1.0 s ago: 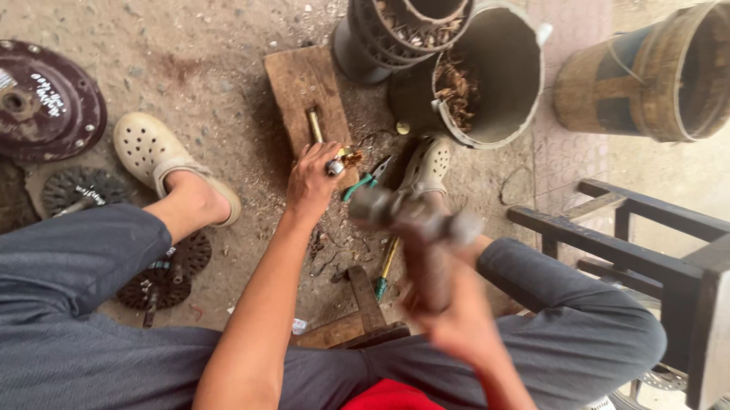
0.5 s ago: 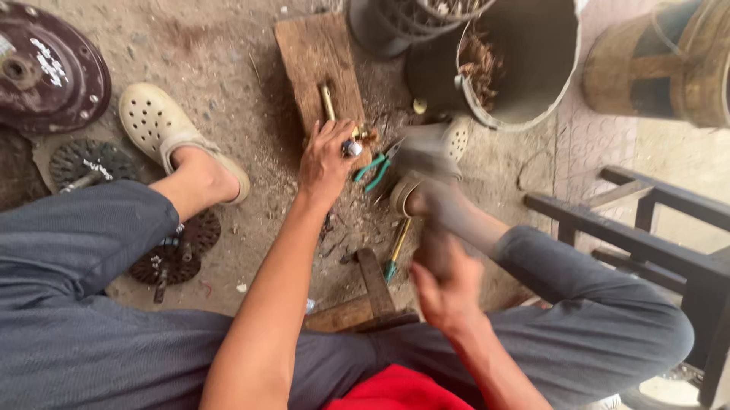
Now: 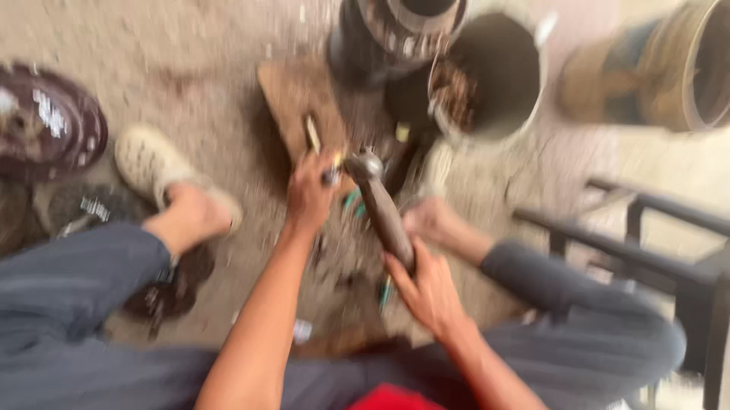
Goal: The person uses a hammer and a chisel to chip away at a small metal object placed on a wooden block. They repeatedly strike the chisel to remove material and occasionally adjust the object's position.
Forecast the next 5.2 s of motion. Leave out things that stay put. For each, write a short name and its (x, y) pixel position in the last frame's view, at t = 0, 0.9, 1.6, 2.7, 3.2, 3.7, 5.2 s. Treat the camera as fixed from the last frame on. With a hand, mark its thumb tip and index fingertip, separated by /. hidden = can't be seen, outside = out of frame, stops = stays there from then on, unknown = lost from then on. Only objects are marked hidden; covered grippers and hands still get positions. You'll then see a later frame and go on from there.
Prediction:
hammer with wooden handle: (382, 211) (380, 245) (327, 235) stops
flat chisel with blue handle: (331, 177) (258, 140) (360, 233) (364, 210) (341, 191) (346, 188) (346, 178)
left hand: (335, 172)/(337, 144) (271, 123)/(283, 123) (345, 241)/(356, 226) (317, 179)/(317, 153) (319, 182)/(314, 150) (325, 182)/(321, 149) (328, 174)/(332, 153)
right hand: (389, 264)/(403, 251) (388, 282)/(400, 275) (363, 242)/(351, 234) (374, 220)/(375, 227) (352, 203)/(343, 214) (354, 195)/(355, 183) (365, 197)/(352, 178)

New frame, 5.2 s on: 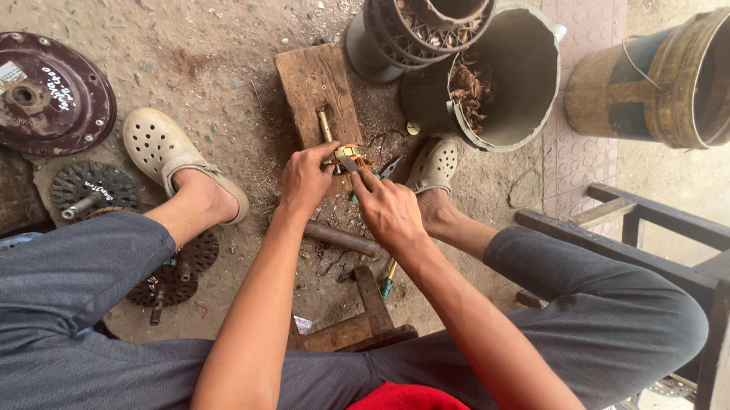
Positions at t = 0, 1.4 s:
right hand: (372, 191)/(359, 171) (362, 157)/(360, 160)

